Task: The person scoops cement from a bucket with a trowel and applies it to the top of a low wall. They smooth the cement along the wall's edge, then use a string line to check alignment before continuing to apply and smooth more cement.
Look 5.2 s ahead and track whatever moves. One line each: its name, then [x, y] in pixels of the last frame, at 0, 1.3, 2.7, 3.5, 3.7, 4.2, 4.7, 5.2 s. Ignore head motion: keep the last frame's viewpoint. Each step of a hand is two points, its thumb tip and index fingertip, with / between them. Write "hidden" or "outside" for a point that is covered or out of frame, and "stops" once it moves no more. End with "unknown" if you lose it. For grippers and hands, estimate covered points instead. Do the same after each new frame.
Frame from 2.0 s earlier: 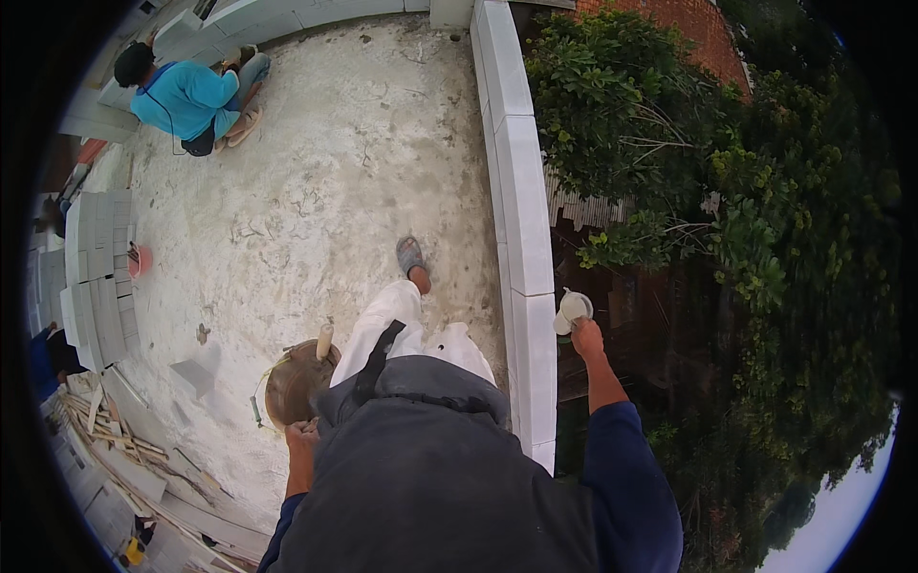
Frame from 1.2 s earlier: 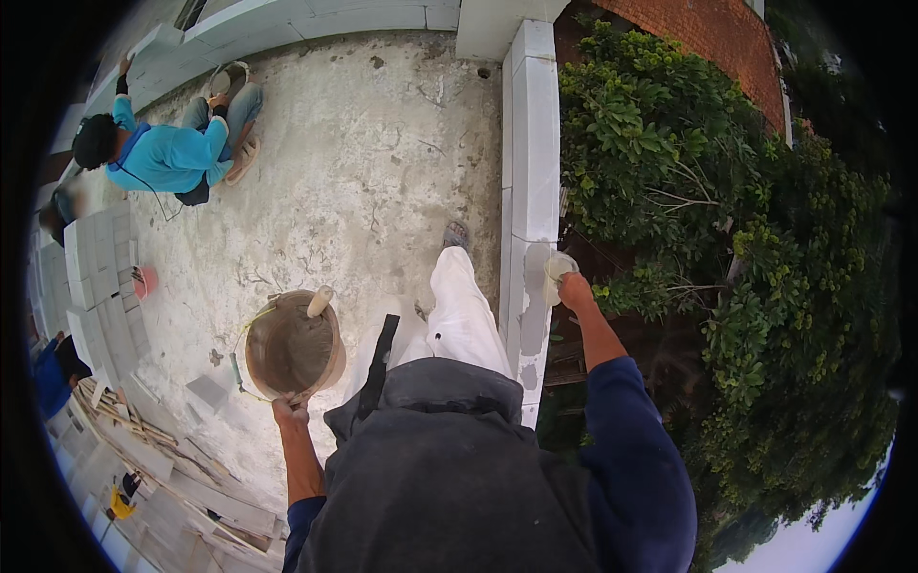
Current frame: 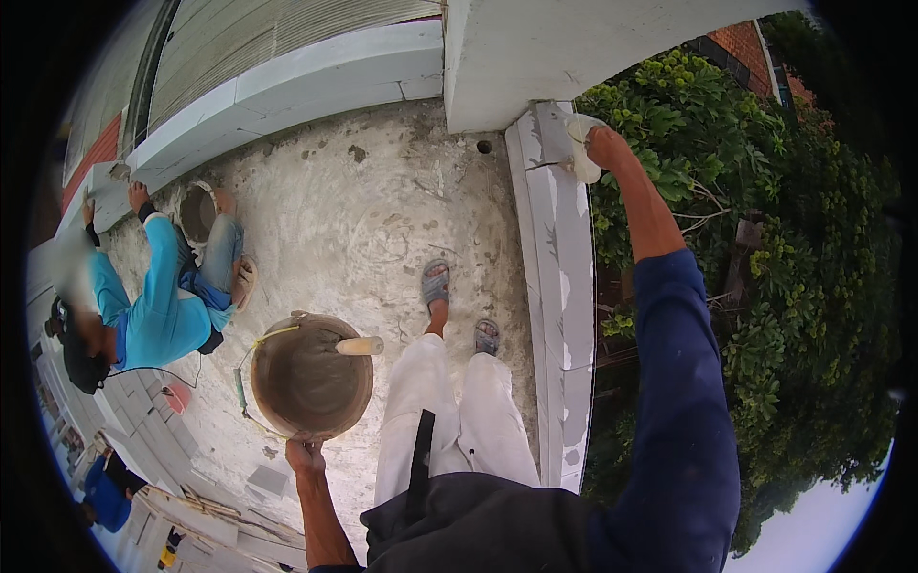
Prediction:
orange cement bucket with yellow and green handle: [311, 377] [386, 325] [508, 454] [529, 464] [534, 496] [528, 503] [526, 506] [520, 503]
pointed trowel with wooden handle: [344, 348] [432, 320] [533, 441] [540, 458] [548, 483] [543, 493] [537, 496] [534, 493]
translucent plastic water jug: [584, 148] [609, 425] [585, 493] [590, 518] [582, 530] [586, 557] [576, 551] [583, 571]
left hand: [303, 435]/[300, 426] [326, 362]/[332, 350] [460, 479]/[461, 479] [483, 483]/[489, 484] [497, 515]/[500, 521] [497, 523]/[501, 522] [506, 523]/[503, 520] [496, 521]/[496, 520]
right hand: [591, 145]/[591, 141] [609, 438]/[600, 435] [589, 500]/[582, 497] [592, 525]/[586, 520] [583, 536]/[578, 532] [583, 558]/[582, 555] [579, 558]/[573, 555] [578, 571]/[578, 569]

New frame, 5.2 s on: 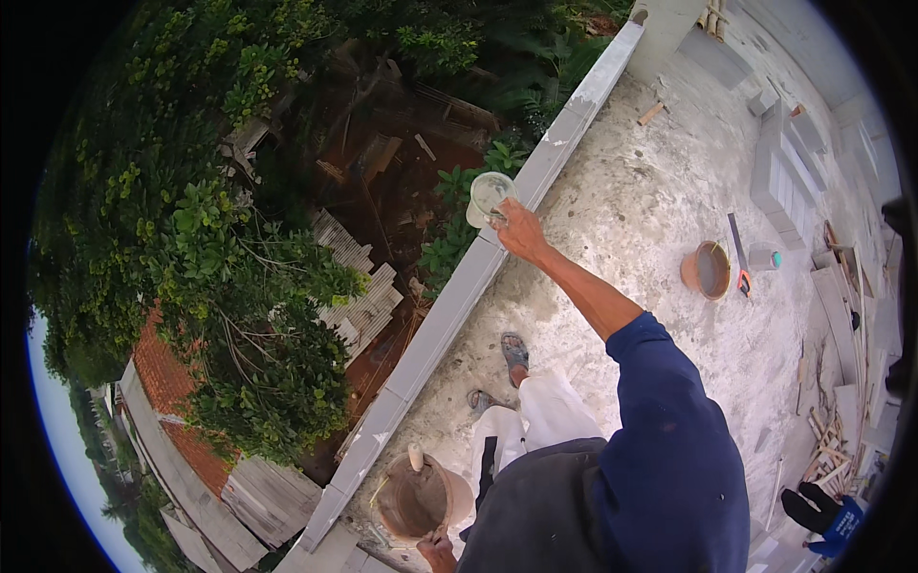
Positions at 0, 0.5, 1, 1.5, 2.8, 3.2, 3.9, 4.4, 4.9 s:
orange cement bucket with yellow and green handle: [419, 499] [418, 491] [431, 512] [462, 509] [479, 557] [443, 572] outside outside [390, 552]
pointed trowel with wooden handle: [417, 466] [422, 461] [435, 486] [471, 480] [485, 556] outside outside outside [313, 544]
translucent plastic water jug: [489, 199] [420, 334] [564, 367] [725, 331] hidden hidden hidden hidden hidden
left hand: [432, 532]/[429, 534] [431, 525]/[428, 523] [445, 539]/[446, 541] [467, 537]/[465, 538] outside outside outside outside [402, 568]/[400, 569]
right hand: [492, 222]/[496, 212] [436, 316]/[435, 323] [571, 357]/[577, 357] [733, 331]/[739, 325] [502, 547]/[499, 538] [441, 566]/[437, 564] outside/[403, 572] outside [336, 546]/[323, 542]

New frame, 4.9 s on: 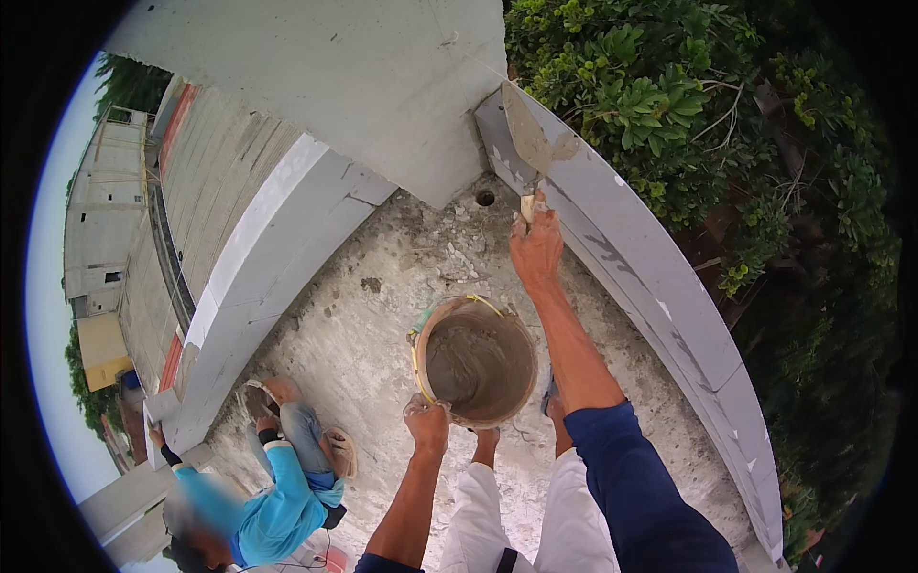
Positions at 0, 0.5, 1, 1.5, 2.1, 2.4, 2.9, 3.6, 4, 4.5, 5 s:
orange cement bucket with yellow and green handle: [475, 361] [479, 405] [470, 346] [481, 305] [484, 313] [483, 317] [456, 334] [456, 334] [455, 339] [484, 325] [479, 323]
pointed trowel with wooden handle: [528, 148] [499, 153] [538, 174] [569, 263] [509, 337] [487, 351] [574, 231] [639, 329] [486, 340] [509, 346] [498, 357]
left hand: [442, 404]/[439, 398] [449, 432]/[443, 431] [440, 383]/[438, 377] [452, 335]/[451, 332] [461, 328]/[452, 327] [454, 332]/[449, 333] [432, 379]/[431, 373] [451, 493]/[441, 480] [422, 363]/[413, 361] [466, 341]/[460, 327] [443, 347]/[442, 336]
right hand: [518, 226]/[540, 192] [504, 229]/[510, 188] [533, 244]/[549, 209] [548, 333]/[570, 302] [531, 362]/[531, 349] [507, 371]/[507, 370] [576, 307]/[585, 282] [613, 379]/[635, 363] [523, 377]/[521, 354] [535, 361]/[533, 353] [529, 374]/[530, 374]

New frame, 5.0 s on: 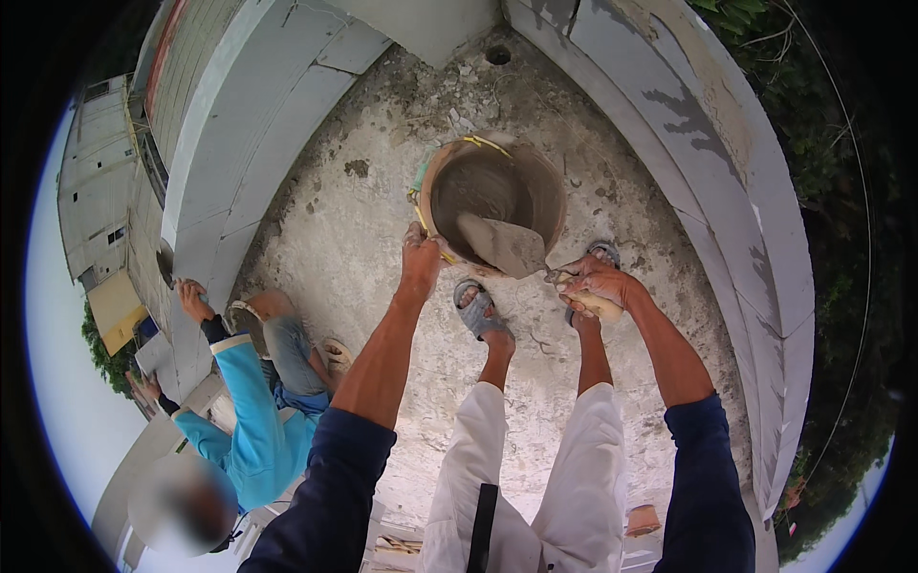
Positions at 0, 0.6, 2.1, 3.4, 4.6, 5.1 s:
orange cement bucket with yellow and green handle: [491, 205] [522, 160] [603, 290] [595, 314] [495, 329] [573, 317]
pointed trowel with wooden handle: [516, 254] [706, 97] [520, 301] [741, 370] [752, 298] [670, 331]
left hand: [442, 239]/[440, 224] [466, 219]/[460, 210] [496, 253]/[501, 226] [476, 310]/[472, 278] [399, 351]/[386, 308] [450, 317]/[449, 288]
right hand: [558, 279]/[558, 279] [700, 218]/[719, 178] [531, 355]/[534, 344] [695, 397]/[710, 395] [730, 323]/[712, 329] [641, 373]/[631, 375]

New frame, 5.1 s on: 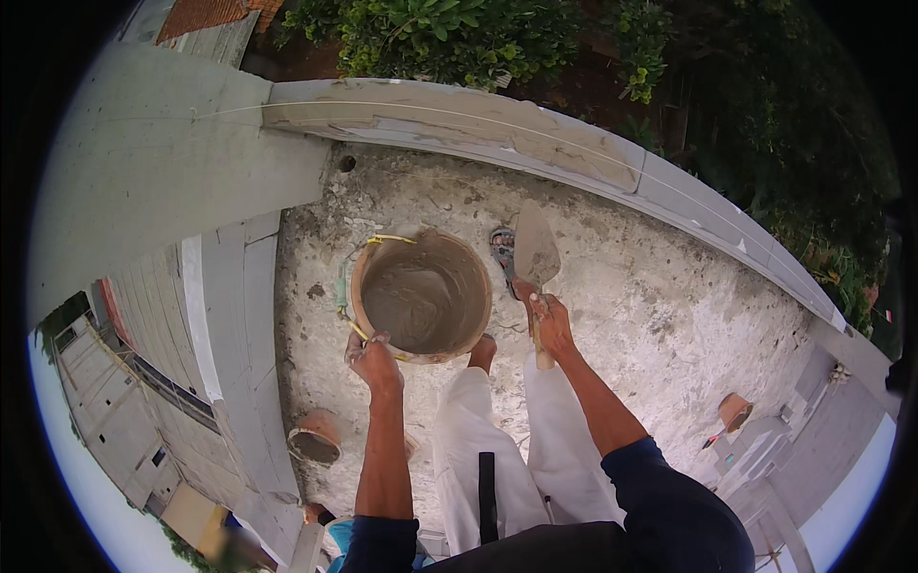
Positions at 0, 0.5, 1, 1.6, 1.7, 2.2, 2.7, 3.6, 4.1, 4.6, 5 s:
orange cement bucket with yellow and green handle: [419, 295] [352, 296] [343, 331] [406, 289] [418, 290] [442, 284] [441, 261] [456, 270] [463, 263] [467, 275] [462, 263]
pointed trowel with wooden handle: [536, 258] [415, 277] [387, 350] [311, 49] [304, 61] [309, 82] [431, 53] [382, 82] [446, 77] [505, 85] [414, 86]
left hand: [385, 336]/[375, 322] [333, 328]/[313, 305] [320, 383]/[307, 366] [403, 348]/[387, 341] [416, 350]/[401, 345] [444, 334]/[424, 329] [440, 317]/[418, 312] [456, 323]/[431, 316] [457, 318]/[431, 308] [451, 332]/[433, 318] [449, 320]/[426, 308]
right hand: [535, 297]/[535, 303] [470, 300]/[463, 288] [484, 388]/[474, 370] [379, 39]/[376, 36] [365, 44]/[356, 38] [358, 69]/[343, 61] [469, 50]/[450, 37] [442, 66]/[418, 56] [493, 75]/[474, 56] [550, 79]/[533, 65] [459, 67]/[481, 73]

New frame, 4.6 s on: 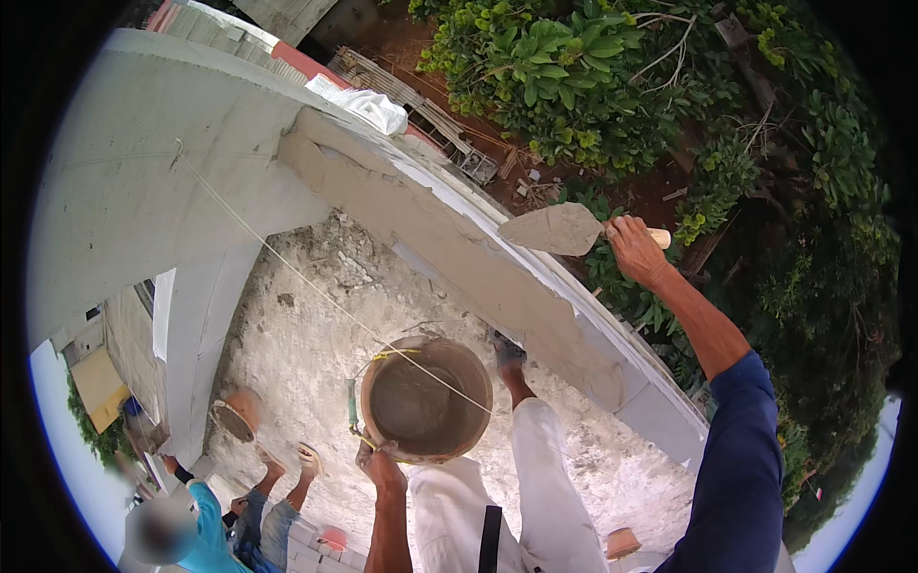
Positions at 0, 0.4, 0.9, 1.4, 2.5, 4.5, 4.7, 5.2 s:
orange cement bucket with yellow and green handle: [425, 398] [424, 393] [399, 422] [343, 536] [485, 452] [381, 470] [402, 454] [494, 500]
pointed trowel with wooden handle: [561, 231] [459, 210] [740, 282] [412, 455] [554, 268] [472, 359] [472, 449] [513, 491]
left hand: [388, 446]/[378, 423] [390, 442]/[374, 419] [366, 457]/[347, 429] [321, 535]/[320, 534] [460, 495]/[440, 478] [368, 498]/[357, 484] [385, 484]/[376, 467] [465, 519]/[461, 495]
right hand: [611, 251]/[603, 225] [521, 217]/[542, 233] [748, 347]/[749, 364] [473, 495]/[470, 482] [622, 320]/[619, 288] [460, 398]/[475, 386] [479, 487]/[491, 478] [516, 526]/[525, 517]

